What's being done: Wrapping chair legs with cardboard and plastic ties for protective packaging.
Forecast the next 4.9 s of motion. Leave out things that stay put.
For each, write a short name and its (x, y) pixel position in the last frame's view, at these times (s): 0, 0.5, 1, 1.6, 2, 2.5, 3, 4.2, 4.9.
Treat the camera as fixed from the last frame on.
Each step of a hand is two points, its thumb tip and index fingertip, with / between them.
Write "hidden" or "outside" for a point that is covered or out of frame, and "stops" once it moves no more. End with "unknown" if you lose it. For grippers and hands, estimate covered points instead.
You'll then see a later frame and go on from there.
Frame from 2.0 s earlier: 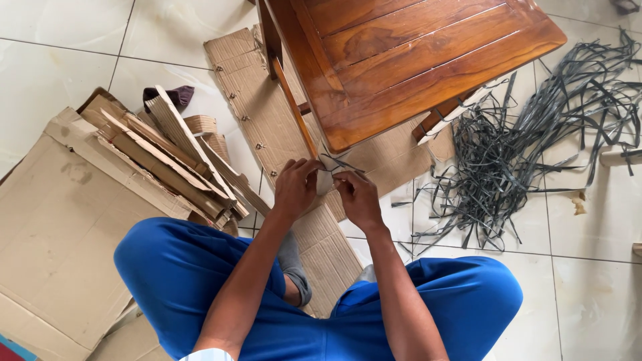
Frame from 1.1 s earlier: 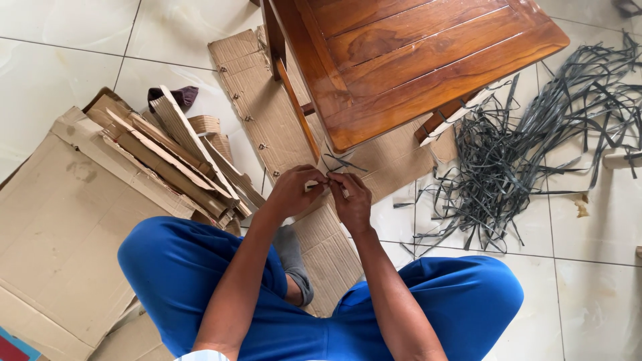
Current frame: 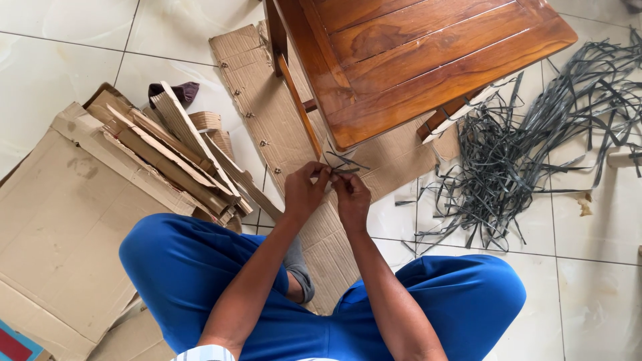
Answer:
dark plastic tie: (333, 171) (333, 169) (333, 169) (333, 169) (333, 168) (334, 173) (341, 177) (352, 140) (383, 168)
left hand: (327, 170)/(328, 171) (328, 171)/(329, 173) (327, 172)/(329, 173) (327, 174)/(333, 169) (325, 168)/(326, 164) (323, 167)/(323, 164) (338, 166)/(324, 135) (350, 130)/(344, 103) (365, 171)/(371, 139)
right hand: (335, 178)/(334, 175) (337, 177)/(336, 172) (334, 177)/(334, 171) (334, 177)/(334, 171) (336, 178)/(338, 173) (336, 184)/(338, 182) (420, 132)/(439, 112) (412, 73)/(409, 73) (451, 101)/(448, 104)

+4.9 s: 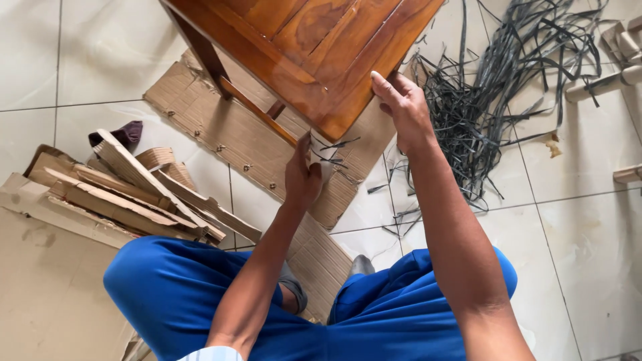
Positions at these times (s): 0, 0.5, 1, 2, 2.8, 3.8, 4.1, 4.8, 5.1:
varnished wooden chair: (306, 45) (321, 59) stops
dark plastic tie: hidden (382, 187) (394, 185) (338, 217) (328, 198) (336, 185) (350, 158) (335, 157) (331, 170)
left hand: (315, 169)/(311, 134) (319, 203)/(315, 197) (336, 224)/(338, 215) (328, 197)/(328, 199) (299, 174)/(298, 177) (305, 177)/(306, 179) (303, 160)/(300, 152) (307, 167)/(307, 166) (312, 183)/(313, 181)
right hand: (374, 76)/(374, 79) (377, 196)/(381, 190) (383, 196)/(385, 190) (345, 230)/(348, 233) (362, 226)/(361, 223) (359, 191)/(360, 197) (378, 155)/(377, 160) (348, 156)/(352, 160) (359, 175)/(356, 179)

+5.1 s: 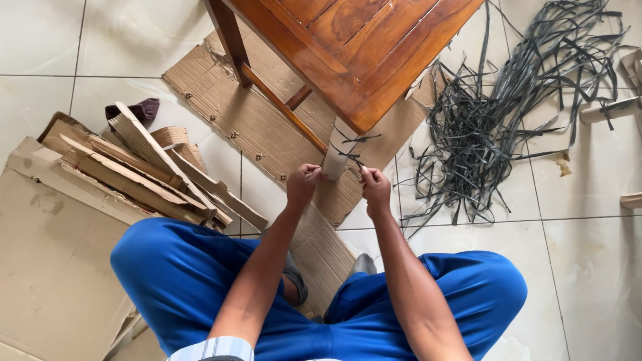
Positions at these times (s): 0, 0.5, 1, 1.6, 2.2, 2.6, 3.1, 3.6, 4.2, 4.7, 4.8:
dark plastic tie: (339, 160) (337, 173) (336, 175) (337, 170) (336, 169) (336, 168) (336, 164) (335, 165) (340, 167) stops
left hand: (319, 171)/(320, 169) (334, 171)/(332, 173) (338, 177)/(335, 180) (338, 184)/(341, 178) (332, 175)/(334, 171) (331, 165)/(331, 170) (329, 163)/(332, 166) (335, 175)/(334, 164) (332, 175)/(332, 172) stops
right hand: (365, 167)/(362, 171) (340, 184)/(338, 184) (343, 184)/(340, 183) (336, 169)/(337, 167) (342, 175)/(336, 169) (340, 171)/(338, 169) (341, 170)/(342, 170) (343, 171)/(338, 168) (350, 172)/(348, 169) (356, 162)/(360, 162) (357, 161)/(360, 159)

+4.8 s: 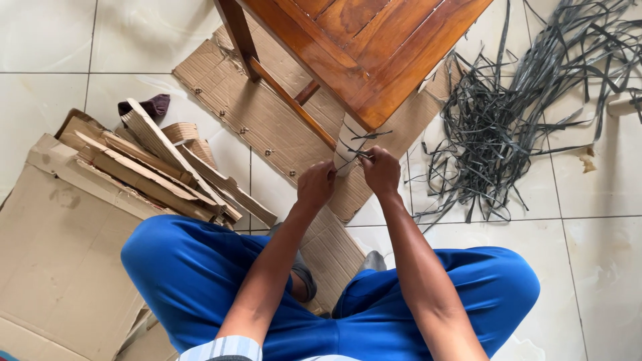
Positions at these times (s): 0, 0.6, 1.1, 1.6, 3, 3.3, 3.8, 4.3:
left hand: (333, 173)/(334, 172) (333, 174)/(342, 169) (336, 174)/(340, 172) (330, 159)/(338, 165) (341, 165)/(340, 167) stops
right hand: (361, 159)/(365, 157) (356, 168)/(356, 164) (346, 171)/(343, 164) (345, 170)/(344, 166) (350, 167)/(351, 165) (347, 171)/(348, 166) stops

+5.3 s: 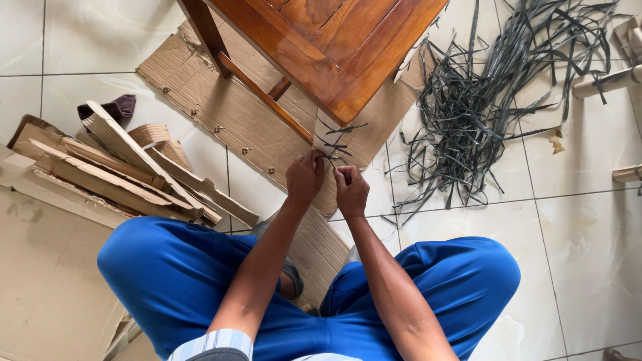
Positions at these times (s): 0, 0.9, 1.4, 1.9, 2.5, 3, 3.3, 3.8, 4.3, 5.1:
dark plastic tie: (329, 160) (334, 160) (335, 159) (350, 147) stops
dark plastic tie: hidden hidden hidden hidden hidden hidden hidden (424, 161) (366, 185) (327, 187)
left hand: (319, 160)/(321, 157) (332, 160)/(330, 162) (332, 165)/(328, 165) (329, 201)/(328, 199) (323, 209)/(325, 209) (325, 209)/(327, 208) (326, 208)/(328, 206) (326, 208)/(328, 205) (331, 199)/(322, 197) (302, 177)/(300, 184)
right hand: (334, 172)/(337, 172) (329, 176)/(333, 178) (322, 200)/(324, 197) (330, 211)/(331, 211) (343, 208)/(343, 207) (412, 182)/(414, 178) (427, 176)/(429, 173) (423, 179)/(422, 167) (338, 202)/(337, 201) (343, 191)/(347, 197)

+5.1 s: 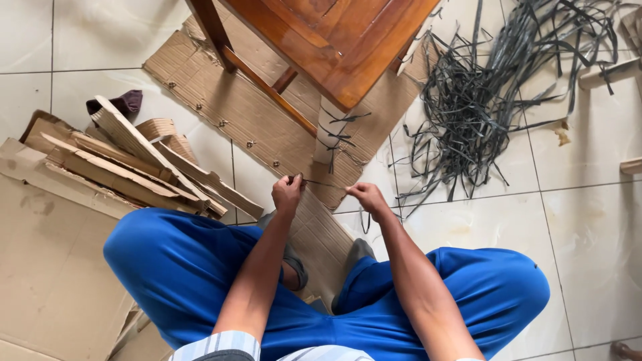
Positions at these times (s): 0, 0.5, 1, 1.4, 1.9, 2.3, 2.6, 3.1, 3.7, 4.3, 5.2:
dark plastic tie: (329, 185) (360, 163) (322, 163) (314, 159) (336, 150) (342, 163) (340, 172) (339, 169) (339, 173) (338, 168) (336, 161)
left hand: (303, 176)/(302, 182) (310, 158)/(307, 150) (312, 160)/(314, 160) (306, 154)/(307, 160) (319, 148)/(320, 149) (335, 163)/(332, 163) (341, 164)/(336, 165) (342, 164)/(339, 167) (342, 175)/(340, 173) (332, 181)/(337, 176) (333, 163)/(335, 161)
right hand: (344, 189)/(349, 194) (376, 141)/(376, 145) (347, 137)/(346, 138) (348, 141)/(348, 141) (356, 151)/(355, 153) (354, 165)/(353, 167) (346, 175)/(345, 176) (342, 179)/(340, 179) (343, 165)/(342, 162) (345, 166)/(346, 166) (339, 167)/(341, 170)

